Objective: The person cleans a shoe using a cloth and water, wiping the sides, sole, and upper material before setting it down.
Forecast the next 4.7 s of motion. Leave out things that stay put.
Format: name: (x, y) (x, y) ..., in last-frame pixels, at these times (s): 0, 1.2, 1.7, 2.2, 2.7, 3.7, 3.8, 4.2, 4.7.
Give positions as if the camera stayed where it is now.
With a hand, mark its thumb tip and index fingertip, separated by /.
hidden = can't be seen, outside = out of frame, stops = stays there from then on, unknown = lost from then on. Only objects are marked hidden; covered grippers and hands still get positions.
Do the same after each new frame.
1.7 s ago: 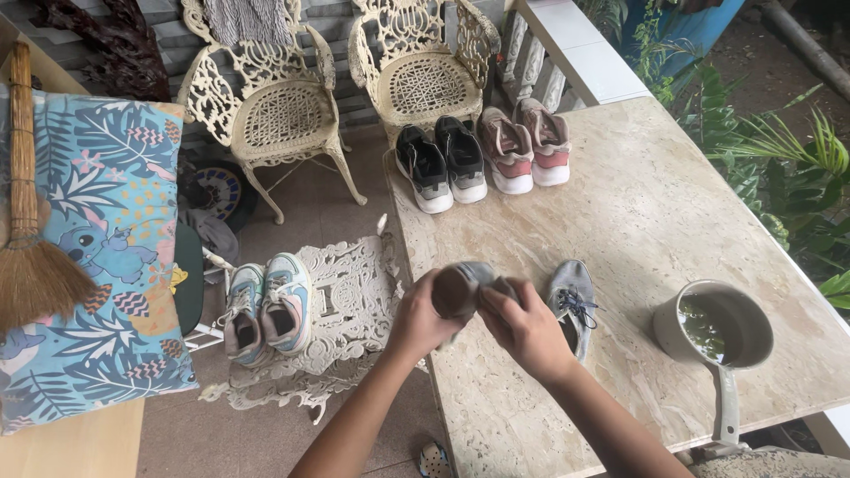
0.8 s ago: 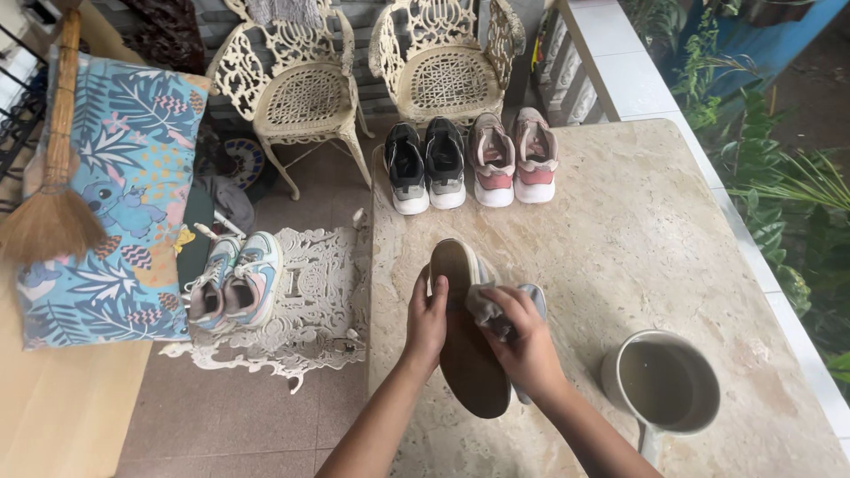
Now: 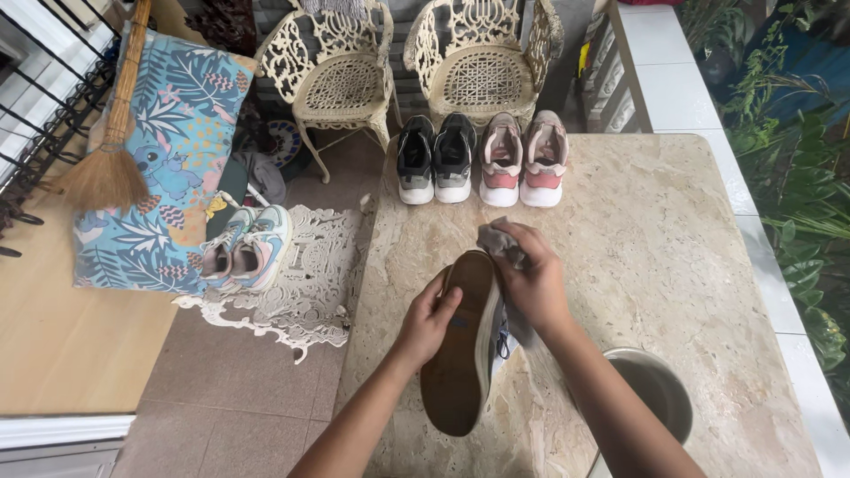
gray canvas lace-up shoe: (462, 343) (382, 318) (342, 285) (367, 279) (413, 291) (435, 286) (425, 281) (406, 275) (419, 288)
gray cloth: (499, 246) (403, 339) (353, 336) (396, 342) (430, 303) (479, 301) (477, 300) (493, 330) (444, 327)
left hand: (460, 289)/(463, 265) (352, 261)/(368, 257) (295, 244)/(316, 242) (324, 269)/(349, 262) (377, 271)/(399, 267) (393, 272)/(408, 266) (383, 274)/(399, 270) (371, 282)/(394, 264) (418, 340)/(390, 253)
right hand: (494, 259)/(498, 228) (418, 365)/(390, 332) (356, 352)/(338, 320) (405, 310)/(413, 283) (417, 301)/(409, 269) (469, 305)/(463, 272) (474, 304)/(467, 272) (488, 308)/(496, 281) (421, 270)/(452, 250)

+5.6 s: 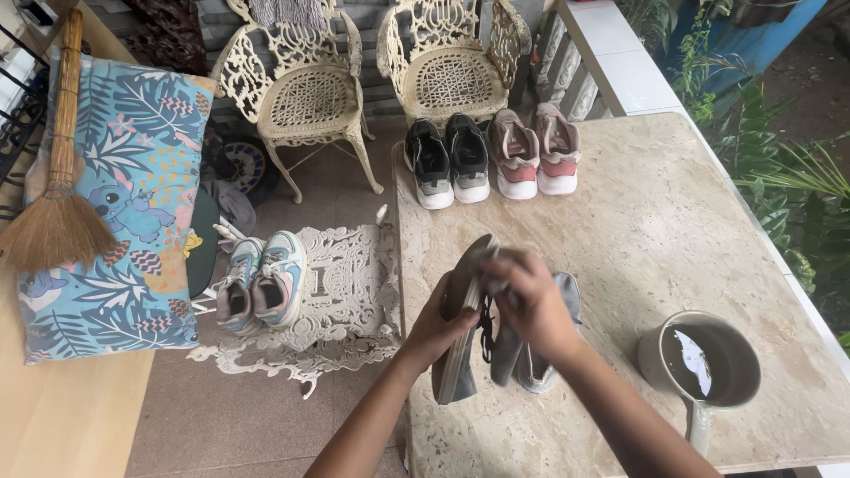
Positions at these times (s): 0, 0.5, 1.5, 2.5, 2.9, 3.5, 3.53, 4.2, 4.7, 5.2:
gray canvas lace-up shoe: (461, 323) (483, 331) (482, 344) (450, 337) (443, 315) (445, 301) (446, 301) (464, 313) stops
gray cloth: (502, 316) (532, 320) (509, 314) (482, 330) (519, 329) (499, 336) (498, 336) (462, 321) (450, 324) (506, 329)
left hand: (478, 317)/(469, 277) (503, 321)/(467, 284) (501, 353)/(461, 309) (464, 337)/(432, 309) (443, 311)/(405, 331) (451, 311)/(436, 297) (451, 320)/(435, 299) (454, 340)/(443, 330) (451, 337)/(441, 332) (472, 335)/(448, 305)
right hand: (499, 294)/(480, 272) (518, 283)/(508, 259) (496, 297)/(494, 262) (477, 334)/(460, 316) (521, 319)/(531, 299) (491, 315)/(504, 295) (492, 313)/(504, 292) (462, 335)/(458, 312) (468, 331)/(458, 307) (510, 301)/(515, 290)

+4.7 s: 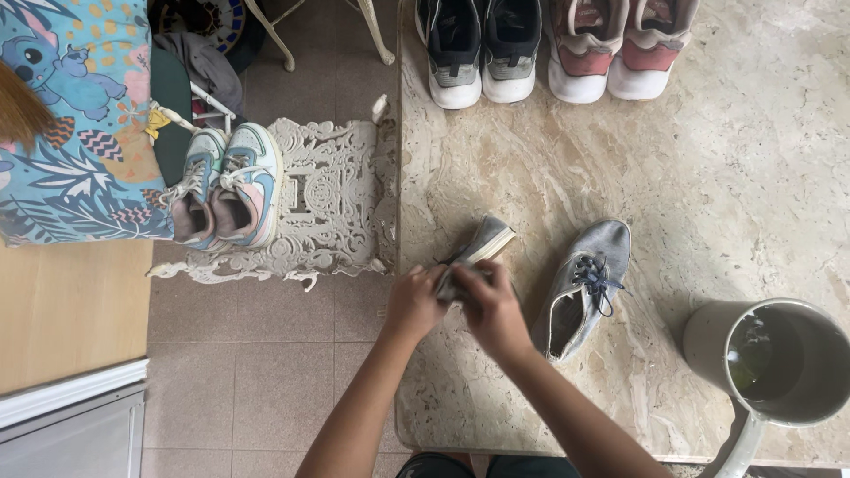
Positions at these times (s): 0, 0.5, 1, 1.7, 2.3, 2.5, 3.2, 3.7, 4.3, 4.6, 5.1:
gray canvas lace-up shoe: (471, 256) (471, 268) (491, 272) (501, 246) (494, 267) (490, 275) (484, 279) (490, 282) (498, 289) (499, 284) (498, 291)
gray cloth: (456, 283) (524, 283) (546, 285) (540, 330) (514, 325) (529, 283) (520, 282) (520, 323) (529, 291) (514, 314) (531, 289)
left hand: (457, 287)/(446, 279) (481, 292)/(457, 252) (497, 204)/(502, 229) (492, 252)/(491, 259) (480, 287)/(485, 301) (478, 294)/(474, 311) (472, 303)/(473, 297) (469, 302)/(469, 299) (481, 310)/(479, 304) (485, 297)/(493, 304) (495, 292)/(489, 292)
right hand: (476, 291)/(468, 263) (534, 251)/(544, 236) (562, 259)/(566, 243) (538, 311)/(552, 277) (517, 287)/(525, 262) (524, 259)/(537, 235) (517, 251)/(520, 226) (514, 301)/(506, 279) (531, 267)/(533, 243) (510, 325)/(512, 294) (540, 276)/(529, 253)

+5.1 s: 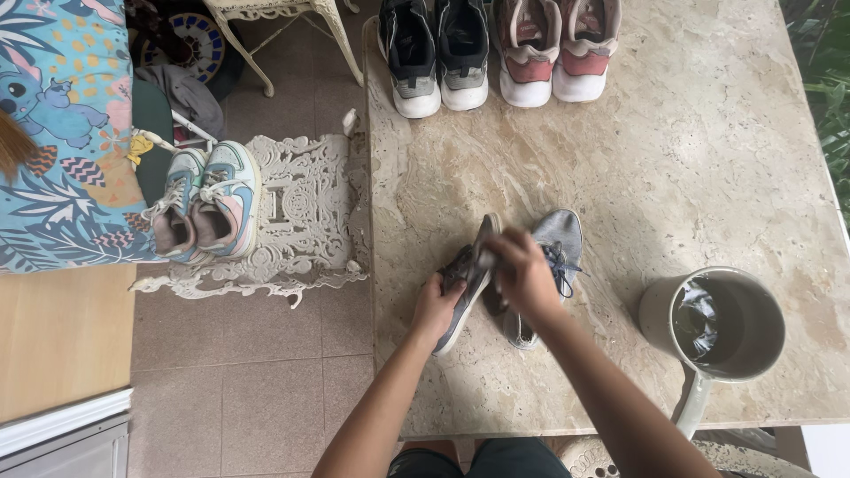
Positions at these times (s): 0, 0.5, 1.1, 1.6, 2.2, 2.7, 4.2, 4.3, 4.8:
gray canvas lace-up shoe: (466, 281) (472, 279) (460, 280) (451, 277) (426, 235) (429, 213) (397, 254) (399, 265) (436, 273)
gray cloth: (491, 272) (503, 251) (478, 292) (521, 303) (476, 350) (515, 322) (427, 288) (405, 252) (483, 312)
left hand: (463, 282)/(459, 283) (464, 282)/(460, 281) (453, 276)/(455, 279) (437, 274)/(442, 276) (432, 229)/(436, 244) (486, 260)/(465, 234) (376, 195)/(388, 198) (379, 199)/(392, 200) (396, 210)/(406, 205)
right hand: (499, 260)/(487, 239) (505, 232)/(492, 210) (480, 291)/(464, 279) (471, 311)/(452, 293) (480, 347)/(461, 335) (528, 307)/(535, 283) (443, 279)/(418, 252) (424, 271)/(393, 246) (490, 301)/(487, 275)

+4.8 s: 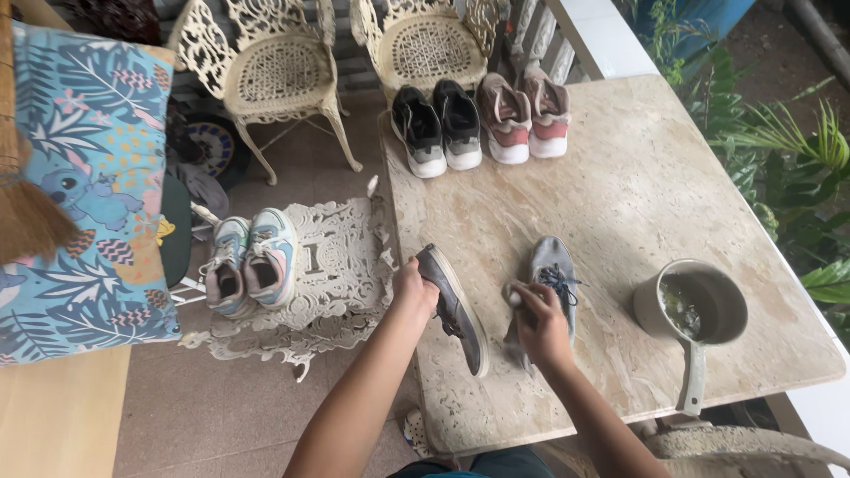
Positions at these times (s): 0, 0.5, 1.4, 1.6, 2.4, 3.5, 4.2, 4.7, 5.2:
gray cloth: (515, 319) (500, 324) (470, 298) (459, 271) (456, 276) (520, 312) (508, 299) (510, 296) (470, 282)
left hand: (411, 256)/(419, 251) (455, 287)/(430, 281) (442, 296)/(443, 299) (440, 295)/(444, 300) (442, 281)/(451, 291) (459, 305)/(436, 296) (444, 309)/(445, 315) (450, 312)/(448, 308) (459, 317)/(456, 312)
right hand: (519, 309)/(514, 286) (499, 324)/(496, 302) (450, 262)/(433, 260) (444, 261)/(430, 255) (457, 284)/(451, 287) (540, 296)/(538, 272) (484, 310)/(475, 296) (463, 294)/(454, 284) (468, 289)/(456, 278)

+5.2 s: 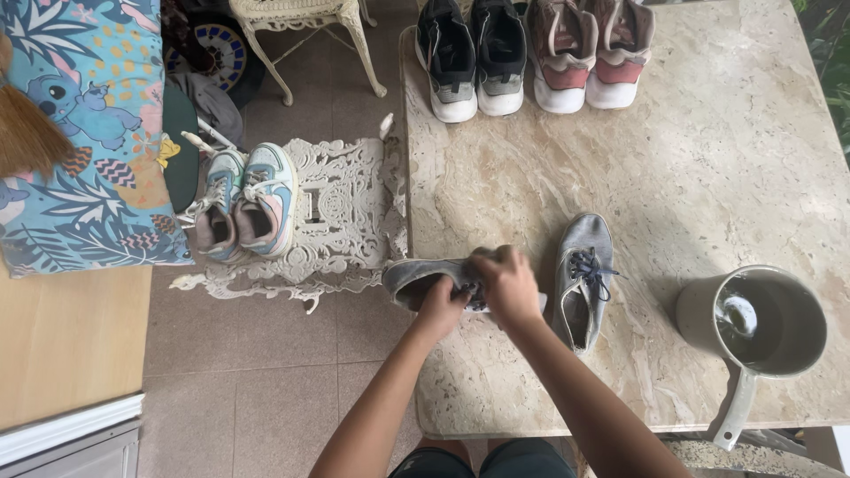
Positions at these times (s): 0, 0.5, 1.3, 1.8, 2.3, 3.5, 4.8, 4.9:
gray canvas lace-up shoe: (449, 283) (454, 285) (461, 293) (462, 299) (456, 297) (467, 254) (487, 254) (487, 257)
gray cloth: (483, 262) (489, 258) (515, 271) (491, 260) (494, 259) (538, 299) (503, 270) (499, 245)
left hand: (469, 294)/(467, 286) (471, 293)/(469, 280) (454, 295)/(465, 275) (454, 300)/(468, 267) (452, 294)/(468, 264) (483, 284)/(476, 280) (476, 274)/(492, 259) (480, 278)/(495, 252)
right hand: (480, 269)/(468, 255) (487, 260)/(480, 249) (475, 296)/(461, 291) (475, 271)/(461, 272) (491, 275)/(482, 264) (541, 282)/(549, 268) (499, 268)/(488, 257) (500, 253)/(493, 235)

